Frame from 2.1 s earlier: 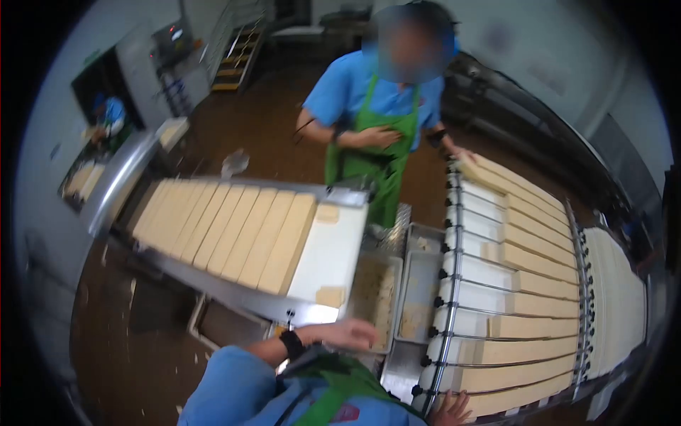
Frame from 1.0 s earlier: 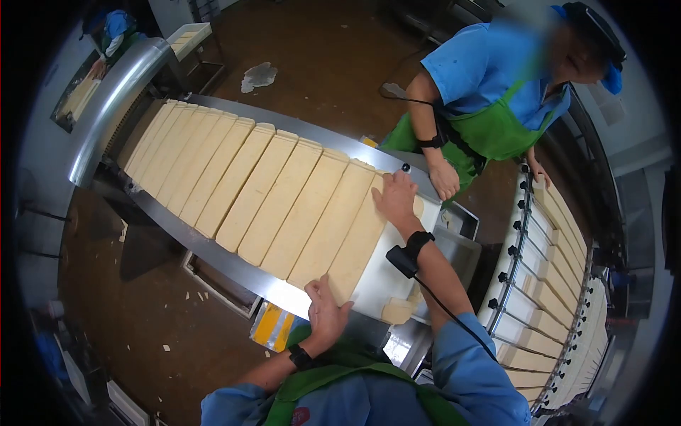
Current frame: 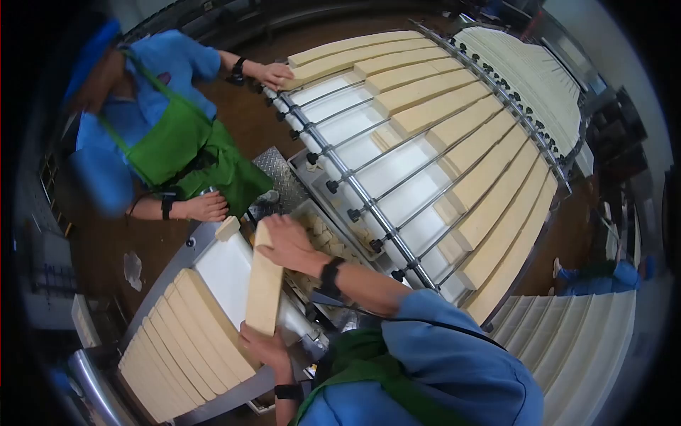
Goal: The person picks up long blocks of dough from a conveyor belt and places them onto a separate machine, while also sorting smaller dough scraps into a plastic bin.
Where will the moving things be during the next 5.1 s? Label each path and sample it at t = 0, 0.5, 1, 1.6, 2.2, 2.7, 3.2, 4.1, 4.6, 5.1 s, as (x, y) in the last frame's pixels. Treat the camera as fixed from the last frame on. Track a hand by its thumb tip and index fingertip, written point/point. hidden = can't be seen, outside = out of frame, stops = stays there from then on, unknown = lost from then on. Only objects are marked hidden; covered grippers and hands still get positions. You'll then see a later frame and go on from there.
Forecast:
long dough block: (264, 279) (375, 177) (403, 160) (413, 152) (408, 154) (417, 151) (412, 154) stops
long dough block: (196, 330) (196, 330) (196, 330) (196, 330) (196, 330) (196, 330) (226, 308) (247, 291) (262, 281) (396, 201)
left hand: (277, 331)/(243, 323) (351, 216)/(338, 177) (378, 179)/(370, 157) (325, 225)/(323, 201) (364, 311)/(367, 289) (286, 351)/(279, 337) (253, 359)/(229, 369) (258, 343)/(231, 348) (272, 330)/(238, 325) (390, 237)/(374, 201)
right hand: (260, 249)/(267, 222) (407, 144)/(422, 133) (402, 163)/(417, 146) (364, 196)/(356, 182) (358, 189)/(356, 176) (365, 185)/(353, 172) (215, 280)/(202, 270) (211, 263)/(211, 242) (254, 251)/(259, 222) (434, 165)/(446, 160)

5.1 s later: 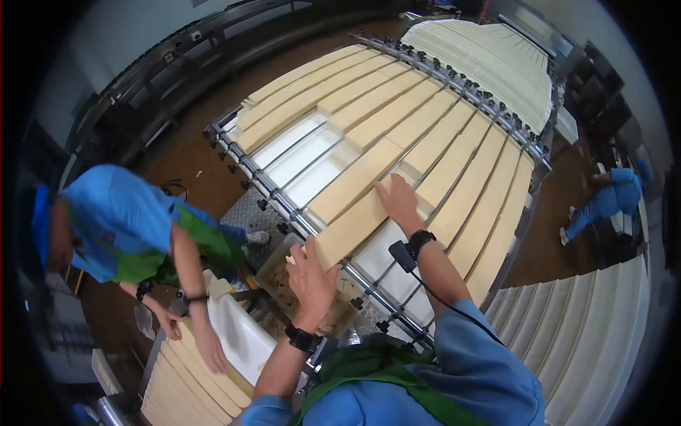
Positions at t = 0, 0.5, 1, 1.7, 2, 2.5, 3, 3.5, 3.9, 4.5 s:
long dough block: (351, 226) (363, 217) (379, 200) (385, 196) stops
long dough block: (197, 381) (197, 381) (197, 381) (209, 366) (210, 363) (215, 358) (225, 340) (335, 266) (381, 250) (399, 231)
left hand: (334, 267)/(310, 237) (346, 247)/(322, 222) (326, 249)/(315, 228) (242, 403)/(229, 411) (242, 392)/(224, 402) (242, 387)/(221, 395) (251, 372)/(224, 376) (312, 313)/(286, 292) (368, 292)/(345, 262) (362, 272)/(346, 250)
right hand: (377, 185)/(392, 175) (380, 183)/(398, 164) (333, 247)/(331, 217) (219, 324)/(208, 312) (180, 339)/(171, 330) (186, 334)/(178, 321) (209, 314)/(206, 294) (368, 222)/(384, 207) (394, 211)/(412, 205) (381, 238)/(397, 214)

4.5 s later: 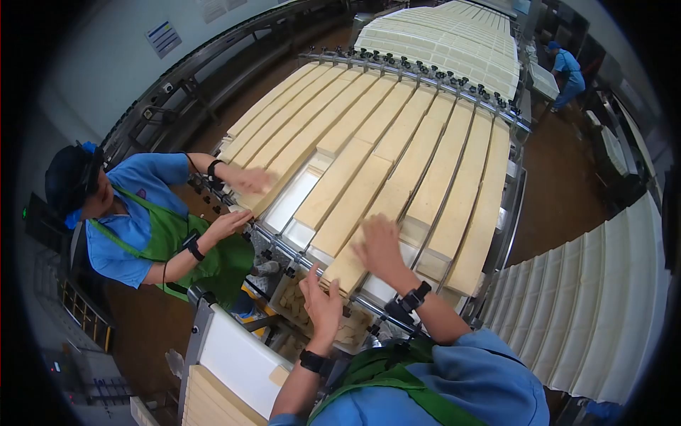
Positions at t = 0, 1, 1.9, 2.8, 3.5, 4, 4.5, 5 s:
long dough block: (228, 413) (228, 413) (228, 413) (228, 413) (241, 384) (250, 366) (262, 346) (382, 288)
left hand: (335, 283)/(316, 265) (297, 351)/(294, 341) (308, 378)/(306, 370) (277, 397)/(276, 391) (256, 421)/outside (256, 407)/(238, 411) (259, 384)/(233, 382) (362, 346)/(339, 318)
right hand: (351, 246)/(362, 220) (336, 288)/(328, 281) (341, 286)/(328, 284) (345, 278)/(324, 261) (201, 382)/(191, 375) (210, 354)/(205, 339) (247, 332)/(248, 308) (397, 231)/(409, 221)

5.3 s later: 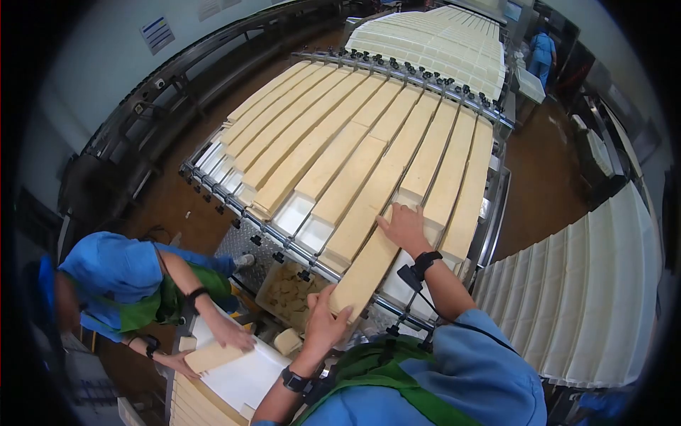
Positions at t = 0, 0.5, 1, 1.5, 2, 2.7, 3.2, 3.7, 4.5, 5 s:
long dough block: (369, 266) (385, 241) (391, 230) (394, 230) (395, 224) (384, 241) stops
long dough block: (205, 404) (205, 404) (205, 404) (205, 404) (205, 404) (205, 404) (205, 404) (219, 383) (229, 374) (238, 353)
left hand: (349, 310)/(334, 288) (361, 285)/(349, 263) (333, 311)/(334, 274) (283, 344)/(276, 331) (290, 362)/(283, 349) (306, 370)/(298, 358) (285, 384)/(277, 374) (249, 410)/(238, 422) (249, 403)/(233, 412) (251, 386)/(226, 387)
right hand: (379, 218)/(395, 209) (372, 261)/(382, 235) (363, 289)/(349, 273) (357, 297)/(351, 287) (356, 293)/(351, 285) (356, 287)/(349, 283) (361, 282)/(341, 264) (233, 357)/(218, 348) (192, 355)/(187, 344) (209, 328)/(209, 309)

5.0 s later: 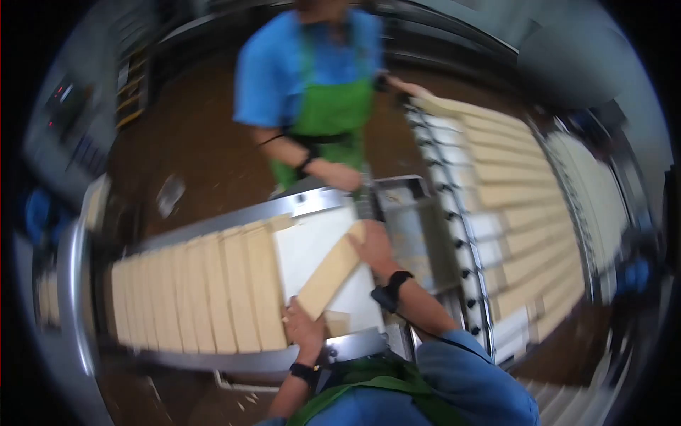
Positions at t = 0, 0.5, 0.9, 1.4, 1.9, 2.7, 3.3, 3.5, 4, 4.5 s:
long dough block: (330, 275) (537, 306) (545, 333) (558, 330) (557, 330) (554, 326) (550, 330) (554, 330) (556, 332) (560, 328)
left hand: (322, 315)/(293, 296) (458, 320)/(470, 290) (496, 358)/(500, 329) (506, 343)/(509, 324) (509, 341)/(513, 322) stops
right hand: (348, 236)/(363, 222) (529, 295)/(540, 292) (529, 307)/(531, 310) (536, 312)/(549, 309) (540, 307)/(550, 303) (540, 299)/(547, 303) (532, 301)/(534, 308) (532, 299)/(536, 306) (530, 301)/(534, 307) (537, 300)/(546, 302)

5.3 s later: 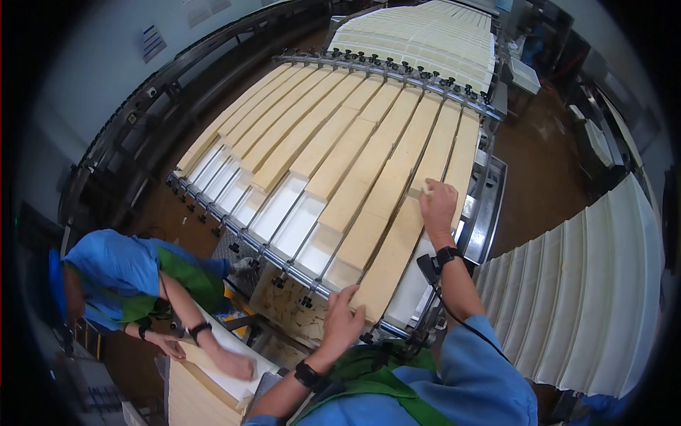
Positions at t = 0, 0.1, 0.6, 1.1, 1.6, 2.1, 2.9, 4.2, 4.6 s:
long dough block: (390, 259) (390, 256) (378, 265) (351, 291) (246, 345) stops
long dough block: hidden hidden (204, 386) (204, 386) (204, 386) (201, 383) (208, 361) (415, 294) (417, 285)
thin square dough scrap: (421, 190) (448, 181) (411, 268) (318, 314) hidden hidden hidden hidden hidden
left hand: (363, 308)/(356, 288) (365, 303)/(358, 283) (361, 304)/(358, 273) (311, 322)/(298, 285) (245, 390)/(232, 387) (241, 400)/(227, 411) (237, 388)/(219, 394) (394, 350)/(380, 317) (401, 333)/(389, 310)
right hand: (426, 189)/(428, 187) (442, 185)/(447, 183) (409, 266)/(401, 250) (393, 307)/(375, 301) (277, 317)/(258, 308) (181, 362)/(171, 354) (188, 332)/(186, 316) (438, 231)/(445, 226) (429, 225)/(434, 215)

